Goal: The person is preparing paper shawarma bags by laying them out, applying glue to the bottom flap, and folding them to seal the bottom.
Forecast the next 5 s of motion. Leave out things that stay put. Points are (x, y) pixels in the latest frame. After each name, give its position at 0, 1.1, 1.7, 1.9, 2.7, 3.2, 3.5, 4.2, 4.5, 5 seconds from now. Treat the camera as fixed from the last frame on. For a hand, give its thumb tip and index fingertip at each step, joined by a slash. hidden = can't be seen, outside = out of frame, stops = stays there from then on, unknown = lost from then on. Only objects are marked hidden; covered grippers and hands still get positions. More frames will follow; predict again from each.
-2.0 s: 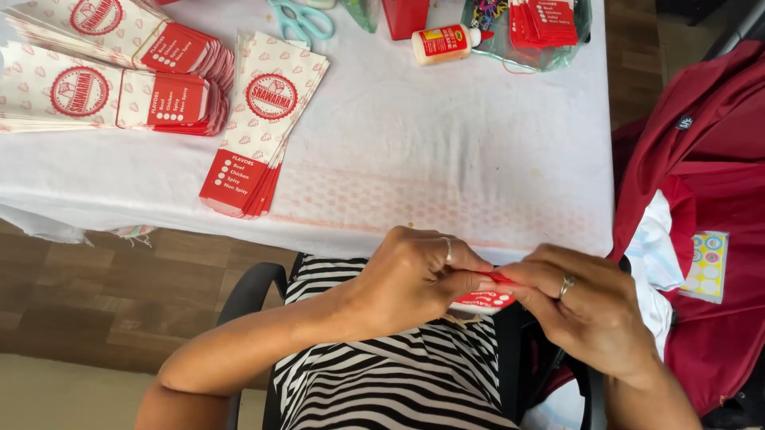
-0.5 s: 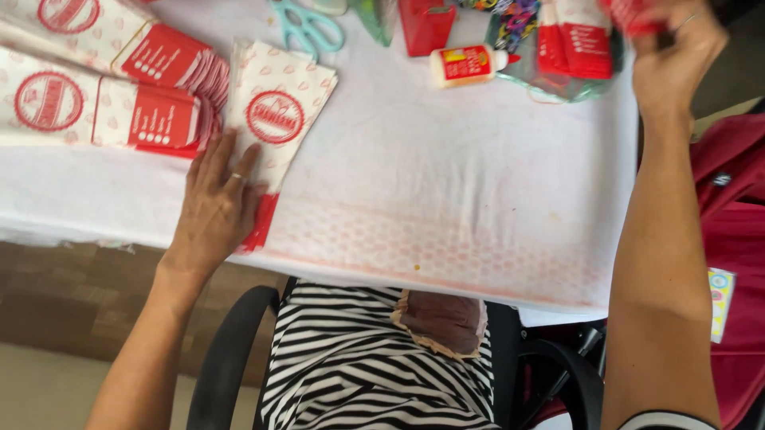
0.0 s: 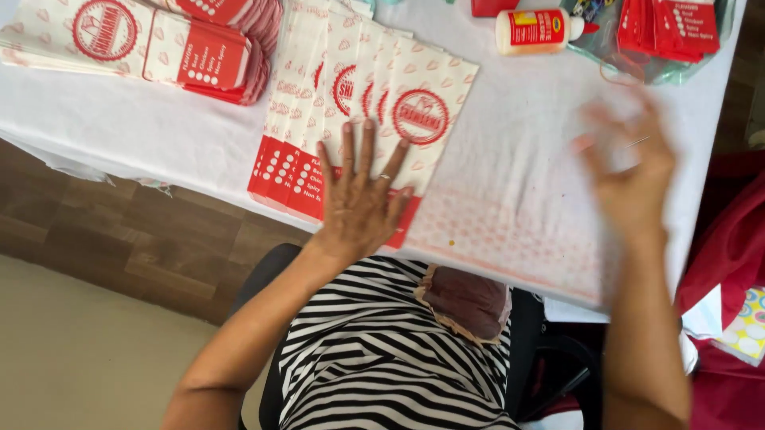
shawarma paper bag: (412, 141) (577, 175) (590, 179) (589, 180) (584, 181) (679, 205) (685, 209) stops
shawarma paper bag: (379, 119) (493, 154) (498, 150) (498, 150) (498, 150) (518, 158) (568, 177) stops
shawarma paper bag: (361, 117) (417, 134) stops
left hand: (414, 187)/(406, 134) (482, 247)/(497, 220) (535, 281)/(535, 271) (537, 280)/(535, 272) (529, 272)/(544, 258) (489, 250)/(518, 229) (541, 265)/(553, 252) (544, 279)/(539, 273) (532, 272)/(542, 264) (535, 277)/(567, 243)
right hand: (575, 140)/(591, 113) (542, 277)/(540, 265) (548, 285)/(554, 279) (551, 283)/(555, 281) (562, 275)/(559, 263) (660, 301)/(657, 282) (624, 289)/(634, 278) (552, 280)/(558, 279) (553, 276)/(565, 273) (668, 299)/(674, 283)

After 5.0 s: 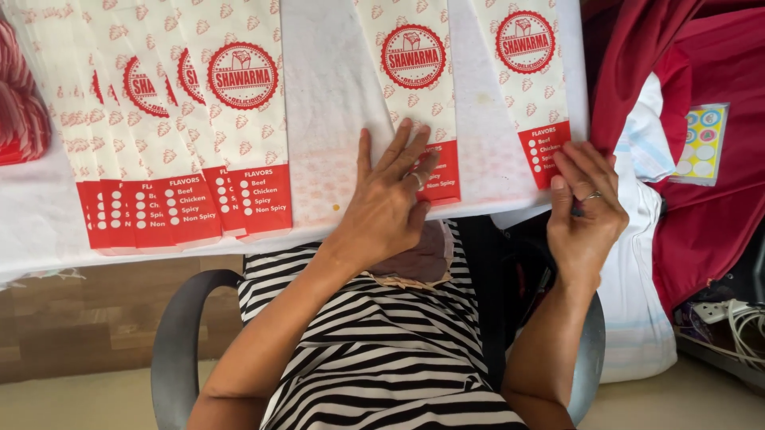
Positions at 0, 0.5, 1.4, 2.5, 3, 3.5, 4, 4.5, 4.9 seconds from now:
shawarma paper bag: (531, 69) (551, 70) (545, 73) stops
shawarma paper bag: (418, 86) (500, 80) stops
shawarma paper bag: (247, 106) (247, 106) (250, 107) (381, 92) (383, 92) (407, 91) (456, 85) stops
shawarma paper bag: (197, 107) (197, 107) (197, 107) (197, 107) (197, 107) (197, 107) (197, 107) (318, 97) (348, 94)
left hand: (426, 205)/(438, 157) (493, 194)/(514, 147) (252, 183)/(246, 129) (391, 218)/(391, 213) (394, 206)/(393, 196) (406, 207)/(414, 175) (456, 200)/(465, 169) (331, 178)/(331, 147) (364, 211)/(359, 195)
right hand: (553, 172)/(551, 154) (561, 176)/(561, 165) (549, 182)/(559, 167) (398, 217)/(403, 212) (399, 204)/(409, 201) (488, 190)/(493, 176) (504, 190)/(514, 173) (458, 199)/(460, 183) (368, 226)/(366, 210)

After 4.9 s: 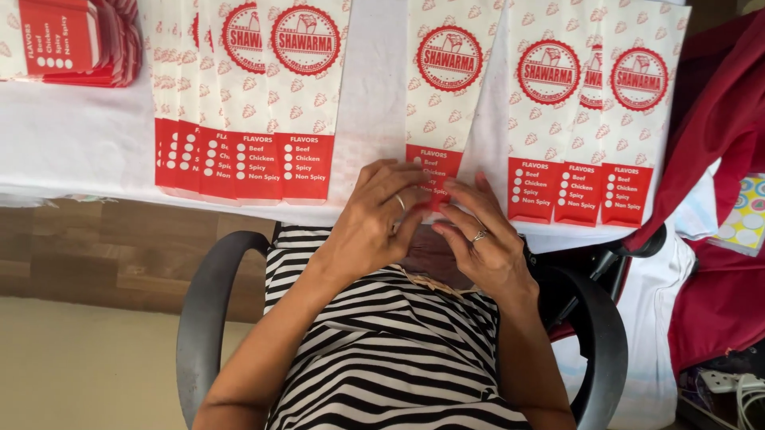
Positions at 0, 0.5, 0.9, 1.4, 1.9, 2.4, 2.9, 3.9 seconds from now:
shawarma paper bag: (443, 90) (443, 93) (444, 95) (447, 92) (492, 97) stops
shawarma paper bag: (306, 73) (306, 73) (306, 73) (306, 73) (306, 73) (341, 80) (440, 92) (441, 95)
shawarma paper bag: (247, 72) (247, 72) (247, 72) (247, 72) (247, 72) (275, 80) (361, 92) (357, 83)
left hand: (432, 207)/(431, 191) (430, 213)/(427, 212) (429, 209)/(432, 196) (429, 211)/(447, 183) (468, 217)/(491, 185) (333, 158)/(350, 121) (411, 163)/(407, 126) (430, 220)/(422, 214)
right hand: (432, 223)/(436, 207) (442, 217)/(444, 212) (438, 205)/(446, 201) (509, 207)/(513, 186) (523, 210)/(536, 192) (520, 213)/(528, 199) (460, 216)/(471, 195) (437, 219)/(440, 212)

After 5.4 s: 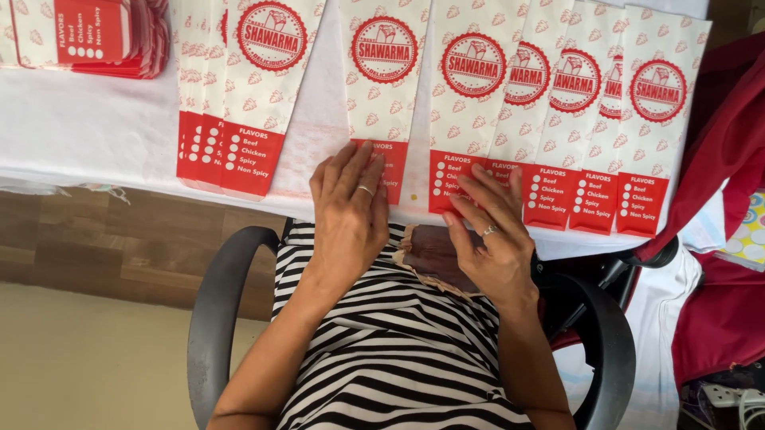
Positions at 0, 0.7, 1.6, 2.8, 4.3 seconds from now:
shawarma paper bag: (381, 81) (403, 82) (399, 87) (398, 93) (396, 96)
shawarma paper bag: (265, 69) (265, 69) (265, 69) (340, 88) (341, 89)
left hand: (382, 184)/(386, 161) (395, 212)/(392, 200) (355, 193)/(371, 185) (333, 203)/(330, 187) (259, 161)/(251, 145)
right hand: (447, 210)/(452, 195) (405, 214)/(411, 200) (406, 204)/(406, 197) (371, 211)/(366, 197) (350, 202)/(350, 194)

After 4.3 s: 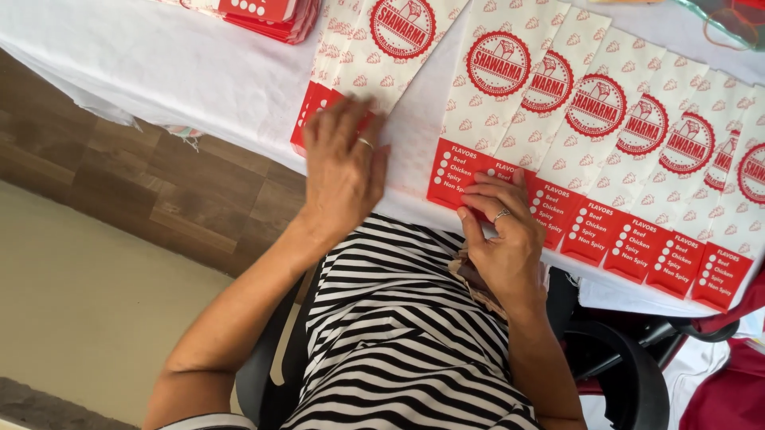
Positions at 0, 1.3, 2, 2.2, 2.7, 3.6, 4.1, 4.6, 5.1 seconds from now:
shawarma paper bag: (385, 55) (376, 47) (342, 31) (328, 27) (439, 64) (433, 72) stops
stack of shawarma paper bags: (338, 48) (338, 48) (370, 52) (372, 47) (354, 29) stops
left hand: (386, 146)/(386, 128) (352, 88)/(331, 97) (321, 52)/(304, 72) (326, 27)/(315, 43) (438, 125)/(433, 104) (388, 184)/(387, 177) (391, 176)/(390, 171) (402, 179)/(396, 167) (385, 178)/(406, 180)
right hand: (459, 205)/(463, 198) (460, 207)/(460, 200) (347, 149)/(332, 110) (336, 150)/(331, 115) (449, 214)/(448, 185) (398, 191)/(406, 184) (402, 181)/(412, 183) (412, 186)/(418, 182) (542, 93)/(543, 91)

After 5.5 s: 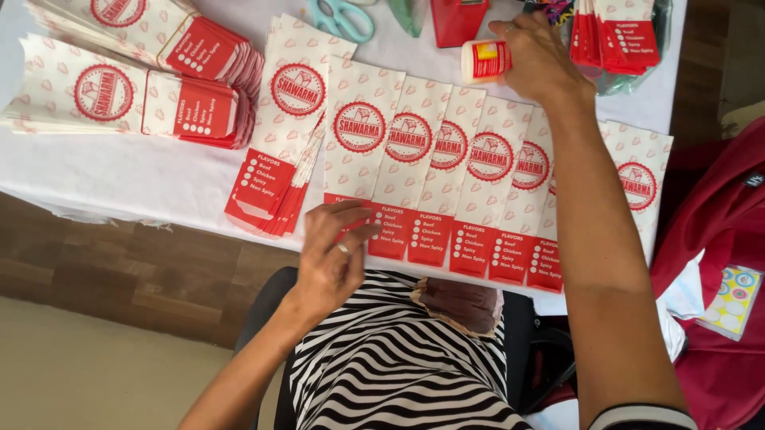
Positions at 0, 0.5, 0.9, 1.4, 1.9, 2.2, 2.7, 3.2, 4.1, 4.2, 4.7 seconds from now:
glue bottle with red nozzle: (493, 60) outside (747, 351) (730, 344) (720, 342) (718, 343) (722, 344) (711, 340) (686, 331) (673, 331) (656, 331)
left hand: (359, 232)/(376, 231) (588, 258)/(610, 250) (620, 285)/(627, 287) (616, 302)/(634, 283) (616, 302)/(635, 283) (626, 315)/(634, 283) (632, 288)/(633, 282) (611, 286)/(632, 280) (586, 290)/(587, 277) (582, 295)/(588, 276) (574, 303)/(593, 275)
right hand: (506, 71)/(494, 27) (742, 278)/(757, 273) (731, 347)/outside (714, 339)/(745, 358) (707, 339)/(735, 359) (705, 340)/(733, 362) (709, 341)/(744, 357) (698, 336)/(733, 353) (677, 333)/(706, 348) (660, 330)/(688, 350) (643, 335)/(686, 341)

